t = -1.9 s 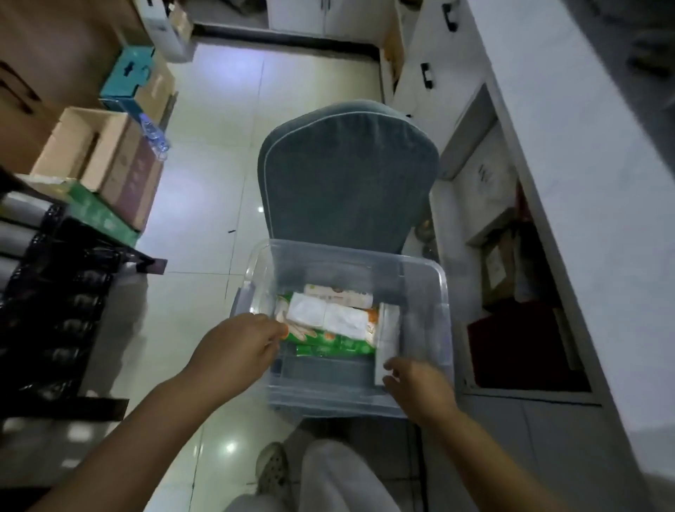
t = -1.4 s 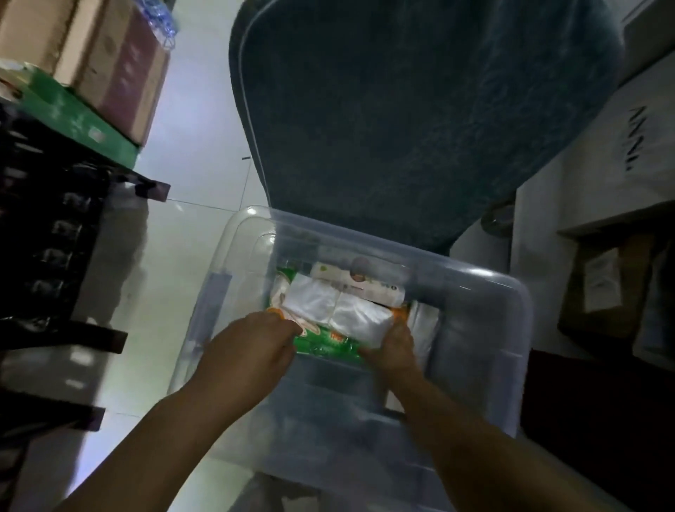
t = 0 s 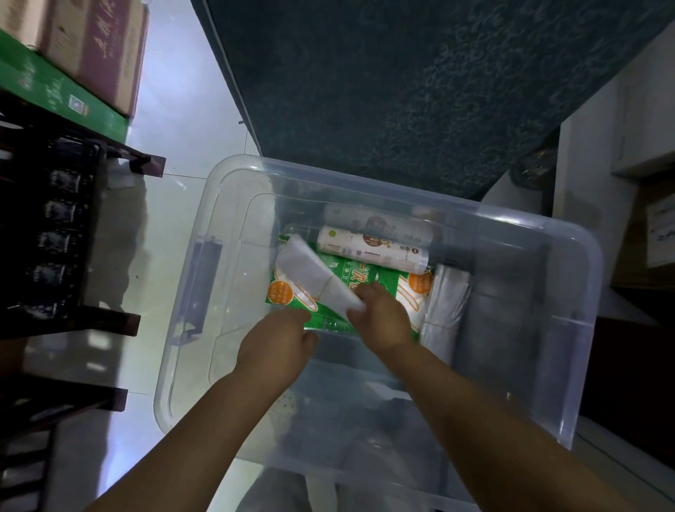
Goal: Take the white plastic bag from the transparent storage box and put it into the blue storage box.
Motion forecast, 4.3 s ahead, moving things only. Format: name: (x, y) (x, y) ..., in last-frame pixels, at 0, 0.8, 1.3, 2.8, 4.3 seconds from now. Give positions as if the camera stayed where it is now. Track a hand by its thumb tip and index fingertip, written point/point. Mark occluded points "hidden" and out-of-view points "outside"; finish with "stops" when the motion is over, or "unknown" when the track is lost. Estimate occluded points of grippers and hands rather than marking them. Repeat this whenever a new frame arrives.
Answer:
white plastic bag bundle: (320, 279) (321, 290) (338, 304) hidden hidden
white plastic bag bundle: (445, 315) (441, 311) (425, 326) hidden hidden
left hand: (314, 325)/(312, 314) (329, 292)/(329, 289) (339, 293)/(342, 290) unknown
right hand: (350, 310)/(354, 301) (410, 332)/(456, 323) (448, 355)/(438, 324) unknown

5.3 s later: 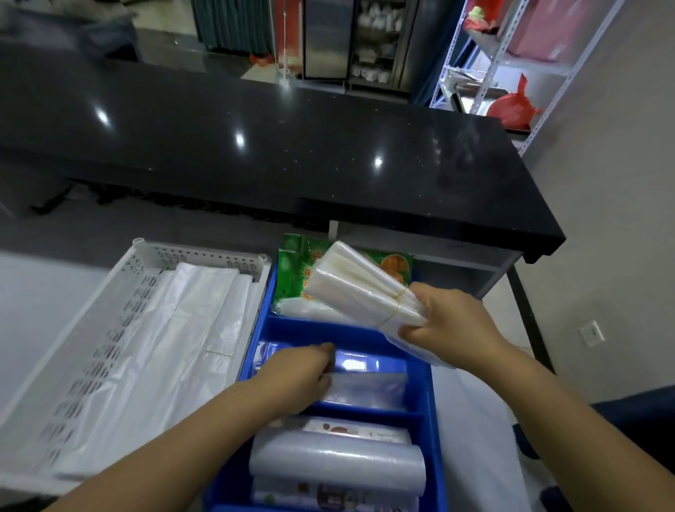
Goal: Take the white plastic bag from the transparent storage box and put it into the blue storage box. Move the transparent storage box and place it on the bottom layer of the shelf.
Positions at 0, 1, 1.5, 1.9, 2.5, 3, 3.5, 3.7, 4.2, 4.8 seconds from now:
white plastic bag bundle: (374, 303) (329, 358) (333, 358) (339, 359) (327, 360) (304, 374) stops
white plastic bag bundle: (382, 298) (331, 366) (332, 367) (339, 369) (327, 369) (302, 384) stops
left hand: (328, 373)/(328, 369) (307, 388)/(323, 383) (294, 377)/(307, 365) (299, 358)/(307, 337) (260, 388)/(269, 382) (157, 421)/(166, 412) outside unknown
right hand: (392, 331)/(396, 305) (349, 384)/(342, 355) (350, 376)/(350, 351) (374, 369)/(372, 356) (381, 375)/(380, 380) (306, 385)/(314, 389) outside outside outside outside

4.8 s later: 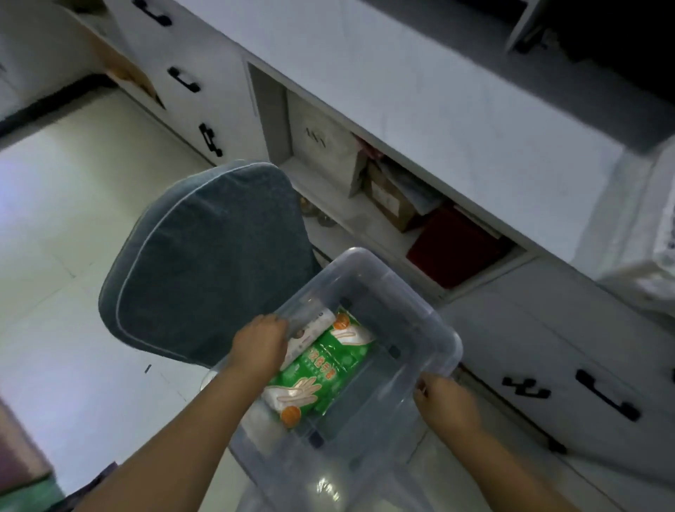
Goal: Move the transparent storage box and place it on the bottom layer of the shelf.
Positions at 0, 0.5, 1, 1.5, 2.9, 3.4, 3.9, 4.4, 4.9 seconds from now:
transparent storage box: (332, 380) (331, 383) (368, 436) outside outside outside outside outside outside
left hand: (279, 334)/(284, 330) (285, 319)/(284, 308) (351, 369)/(348, 365) outside outside outside outside outside outside
right hand: (419, 385)/(422, 398) (387, 429)/(395, 430) outside outside outside outside outside outside outside

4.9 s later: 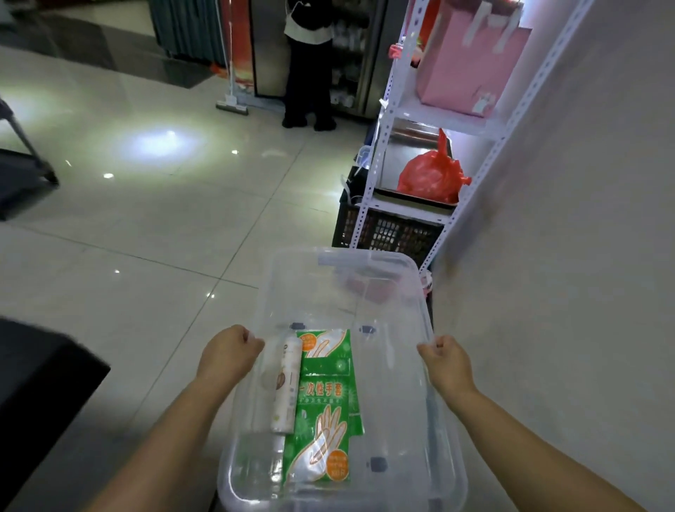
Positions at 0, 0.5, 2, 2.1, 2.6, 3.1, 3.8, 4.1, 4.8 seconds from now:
transparent storage box: (341, 385) (330, 251) (282, 107) (287, 105) (305, 122) (313, 167) (317, 177) stops
left hand: (256, 340)/(251, 350) (270, 230)/(270, 235) (251, 98)/(250, 98) (256, 99)/(255, 98) (280, 119)/(279, 118) (293, 163)/(292, 162) (295, 173)/(295, 174) (306, 157)/(308, 157) (323, 131)/(325, 133)
right hand: (420, 345)/(430, 355) (385, 230)/(388, 234) (311, 106)/(314, 107) (314, 104)/(316, 103) (328, 125)/(330, 124) (334, 171)/(338, 172) (337, 181)/(339, 183) (339, 166)/(342, 166) (365, 146)/(370, 155)

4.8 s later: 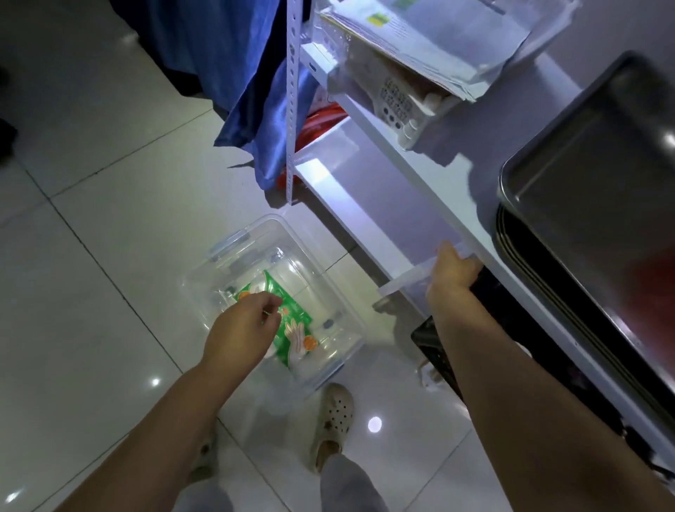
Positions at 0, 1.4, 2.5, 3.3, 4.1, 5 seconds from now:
transparent storage box: (274, 311) (274, 311) (274, 311) (274, 311) (286, 313) (333, 275)
transparent box lid: (427, 272) (266, 304) (288, 298) (292, 309) (292, 308) (341, 275)
left hand: (275, 310)/(280, 301) (185, 355)/(211, 349) (249, 363)/(274, 350) (233, 264)/(221, 267) (225, 275)/(212, 269) (275, 174)/(265, 171)
right hand: (442, 246)/(461, 254) (253, 416)/(266, 399) (339, 359)/(348, 362) (333, 343)/(351, 334) (344, 346)/(349, 353) (383, 364)/(379, 370)

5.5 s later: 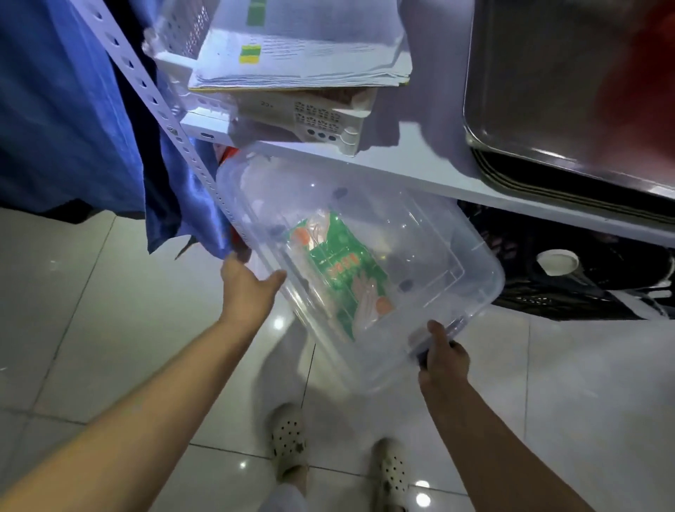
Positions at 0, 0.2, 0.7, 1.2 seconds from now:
transparent storage box: (356, 269) (359, 253) (309, 200) (307, 196)
transparent box lid: (359, 262) (362, 245) (310, 192) (308, 186)
left hand: (285, 272)/(249, 254) (323, 323)/(301, 328) (250, 219)/(241, 220) (248, 202)/(232, 203)
right hand: (426, 323)/(426, 335) (396, 305)/(391, 319) (371, 248)/(370, 247) (373, 271)/(371, 275)

